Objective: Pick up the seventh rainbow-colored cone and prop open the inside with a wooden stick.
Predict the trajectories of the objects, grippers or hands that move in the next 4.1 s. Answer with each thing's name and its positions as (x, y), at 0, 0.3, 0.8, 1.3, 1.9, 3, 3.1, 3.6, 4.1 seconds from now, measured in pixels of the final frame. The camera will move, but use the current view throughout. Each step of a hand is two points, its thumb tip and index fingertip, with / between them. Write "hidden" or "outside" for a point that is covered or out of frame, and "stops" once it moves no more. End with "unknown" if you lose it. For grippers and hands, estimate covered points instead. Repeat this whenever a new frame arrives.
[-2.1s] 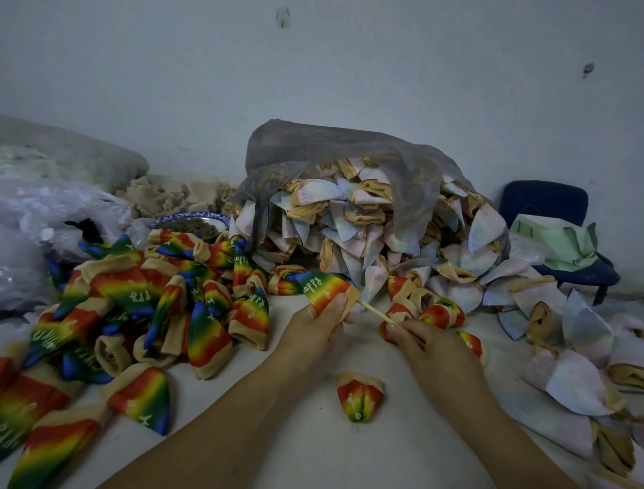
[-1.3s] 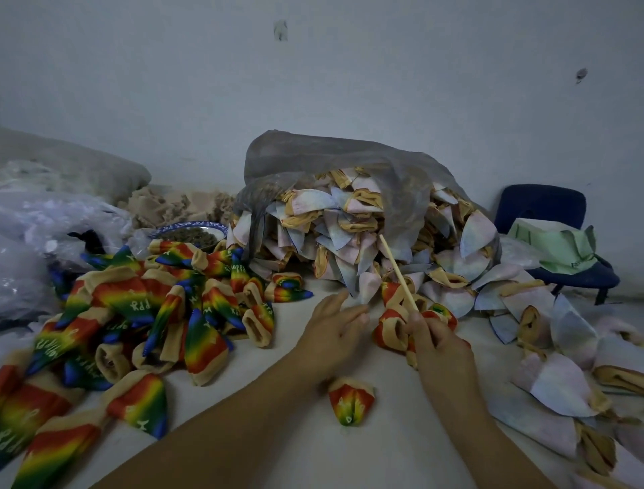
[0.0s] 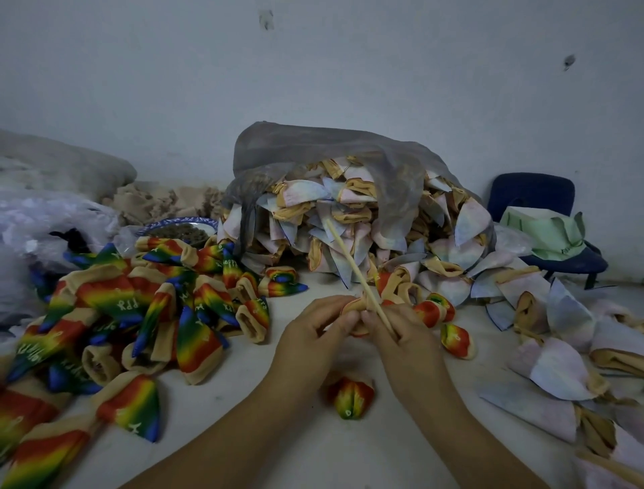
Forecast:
wooden stick: (364, 282) (377, 274) (396, 273) (374, 277) (399, 287) (402, 294) (399, 294) (382, 274) (333, 296)
rainbow fabric cone: (357, 316) (359, 310) (358, 311) (345, 318) (364, 320) (361, 307) (359, 308) (345, 314) (342, 324)
left hand: (356, 311)/(365, 297) (347, 306)/(356, 298) (348, 302)/(364, 300) (334, 307)/(351, 299) (373, 322)/(364, 287) (346, 307)/(359, 303) (347, 308)/(361, 302) (340, 304)/(346, 304) (328, 302)/(342, 321)
right hand: (365, 311)/(353, 311) (368, 308)/(359, 312) (373, 301)/(363, 307) (349, 317)/(352, 294) (375, 299)/(364, 311) (378, 295)/(368, 305) (377, 298)/(367, 306) (361, 312)/(358, 302) (352, 320)/(346, 308)

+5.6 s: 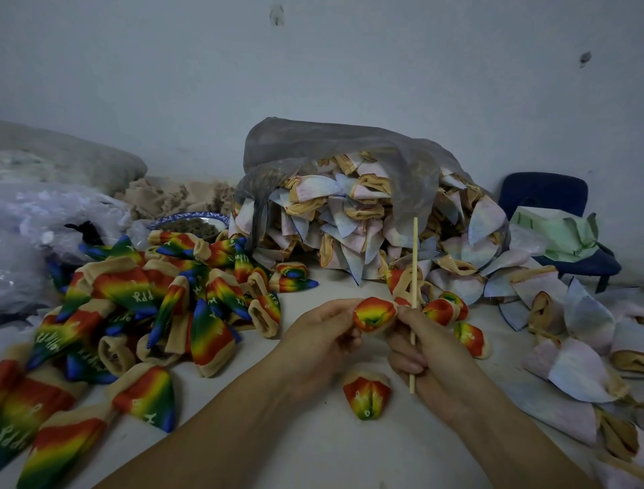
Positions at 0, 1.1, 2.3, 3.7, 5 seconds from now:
wooden stick: (414, 305) (406, 278) (467, 273) (400, 263) (395, 270)
rainbow fabric cone: (374, 315) (363, 321) (376, 336) stops
rainbow fabric cone: hidden hidden (403, 252) (371, 310) (371, 316)
left hand: (354, 315)/(373, 307) (350, 311)/(360, 308) (386, 243)/(401, 249) (356, 303)/(377, 299) (366, 297)/(373, 287)
right hand: (393, 307)/(399, 318) (391, 312)/(384, 318) (441, 300)/(432, 299) (383, 300)/(376, 312) (384, 304)/(371, 308)

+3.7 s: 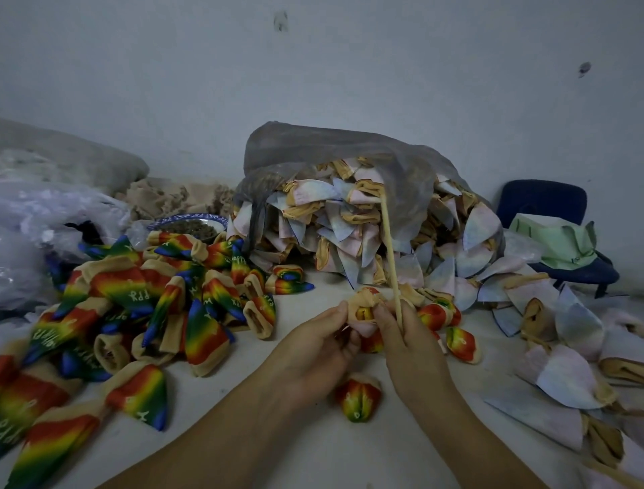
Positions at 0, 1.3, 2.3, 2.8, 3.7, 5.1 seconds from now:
wooden stick: (392, 267) (388, 274) (385, 279) (411, 296) (414, 270) (396, 282)
rainbow fabric cone: (363, 313) (362, 318) (354, 317) (358, 310) (348, 308) (353, 325)
left hand: (349, 305)/(370, 302) (359, 300)/(367, 290) (352, 297)/(364, 307) (344, 289)/(360, 303) (331, 288)/(356, 298) (341, 298)/(349, 318)
right hand: (376, 303)/(368, 315) (377, 307)/(364, 311) (366, 316)/(361, 321) (379, 307)/(377, 316) (374, 303)/(374, 303) (374, 325)/(371, 337)

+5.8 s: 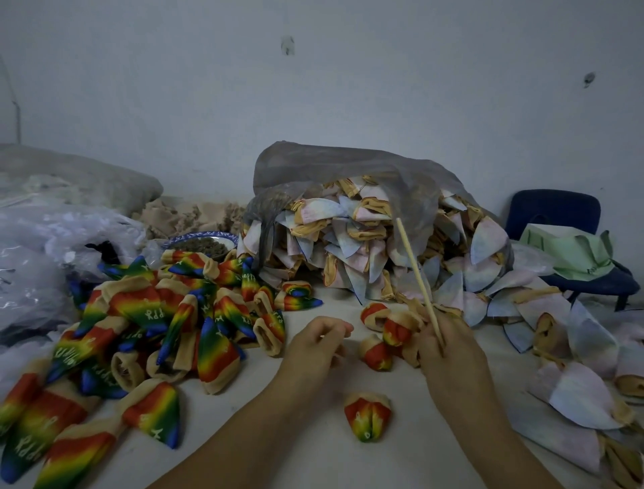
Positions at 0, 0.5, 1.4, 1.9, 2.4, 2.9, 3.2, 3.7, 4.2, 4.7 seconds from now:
wooden stick: (423, 287) (393, 299) (388, 301) (377, 301) (390, 294) (422, 290) (416, 288) (401, 291) (371, 294) (405, 286)
rainbow fabric cone: (399, 328) (377, 315) stops
rainbow fabric cone: (321, 212) (322, 209) (349, 326) (371, 329) (378, 334) (382, 336) (376, 339) (370, 341) (362, 342) (359, 345)
left hand: (340, 324)/(354, 328) (337, 233)/(340, 214) (348, 314)/(359, 317) (389, 334)/(387, 306) (371, 327)/(379, 325) (376, 322)/(381, 321) (377, 330)/(377, 314) (373, 327)/(370, 322) (364, 323)/(366, 323) (357, 316)/(362, 322)
right hand: (425, 328)/(410, 316) (403, 336)/(392, 336) (371, 338)/(371, 311) (383, 333)/(373, 329) (390, 323)/(382, 337) (402, 318)/(386, 328) (400, 318)/(386, 333) (392, 322)/(383, 327) (373, 332)/(382, 340) (377, 328)/(371, 332)

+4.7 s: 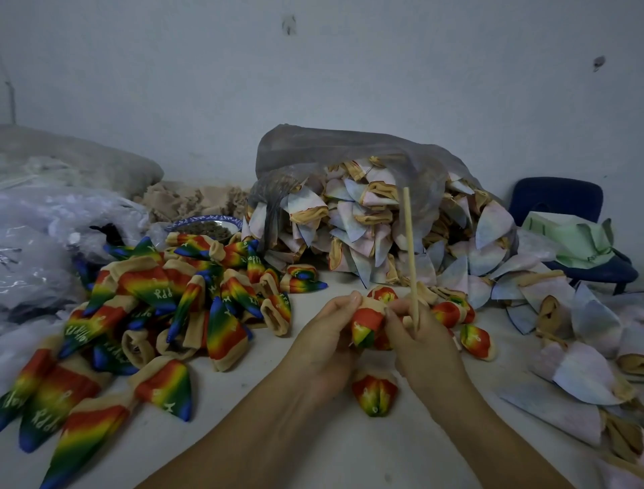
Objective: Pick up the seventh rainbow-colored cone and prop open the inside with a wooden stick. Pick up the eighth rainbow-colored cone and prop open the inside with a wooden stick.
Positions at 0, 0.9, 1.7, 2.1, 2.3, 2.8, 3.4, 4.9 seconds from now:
wooden stick: (413, 267) (441, 288) (472, 267) (471, 259) (463, 264) (422, 275) (446, 267) (428, 263)
rainbow fabric cone: (368, 323) (380, 327) (410, 310) (420, 296) (426, 293) hidden hidden hidden
rainbow fabric cone: (374, 393) (374, 393) (374, 393) (392, 387) (411, 348) hidden hidden hidden
rainbow fabric cone: hidden hidden hidden (307, 206) (307, 206) (307, 206) (323, 184) (392, 296)
left hand: (365, 296)/(369, 302) (371, 298)/(381, 309) (345, 286)/(358, 287) (390, 333)/(382, 370) (384, 336)/(394, 337) (356, 293)/(364, 286) (327, 197)/(325, 181) (387, 296)/(387, 281)
right hand: (385, 308)/(379, 312) (394, 307)/(386, 306) (435, 294)/(420, 298) (440, 306)/(427, 291) (429, 303)/(421, 284) (414, 316)/(399, 305) (429, 309)/(413, 302) (399, 298)/(391, 304)

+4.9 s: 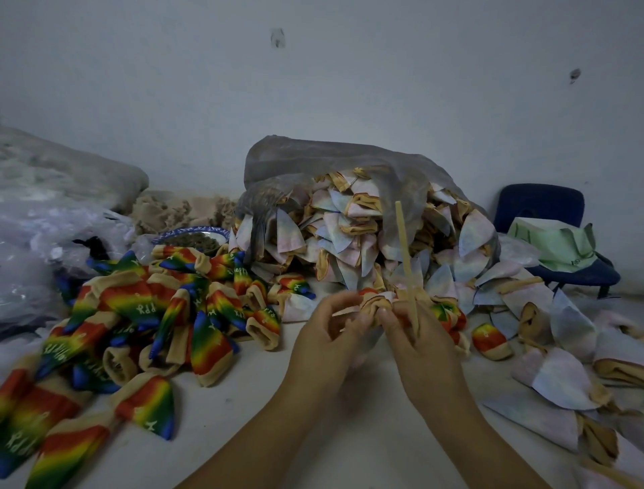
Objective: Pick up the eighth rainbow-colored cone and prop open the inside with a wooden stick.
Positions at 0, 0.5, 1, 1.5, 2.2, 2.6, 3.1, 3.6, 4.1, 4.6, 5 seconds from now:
wooden stick: (409, 274) (405, 273) (403, 273) (412, 305) (402, 280) (379, 280) (389, 278) (416, 295) (416, 311) (413, 311) (326, 324)
rainbow fabric cone: (373, 308) (370, 314) (365, 318) (368, 325) (365, 330) (356, 321) (360, 319) (361, 315) (364, 318) (360, 325) (281, 307)
pale inside-out fabric cone: (360, 338) (353, 344) hidden hidden hidden (348, 356) stops
left hand: (369, 308)/(369, 292) (358, 312)/(370, 308) (353, 311)/(365, 310) (367, 308)/(378, 318) (355, 306)/(364, 316) (336, 303)/(348, 308) (341, 309)/(352, 314) (345, 304)/(356, 304) (353, 313)/(364, 313) (389, 326)/(384, 297) (264, 272)/(297, 282)
right hand: (381, 309)/(374, 315) (383, 312)/(385, 318) (373, 314)/(368, 300) (382, 308)/(374, 323) (377, 308)/(368, 331) (366, 314)/(365, 309) (374, 311)/(370, 329) (383, 311)/(383, 332) (384, 310)/(392, 326) (382, 310)/(375, 323) (361, 342)/(376, 377)

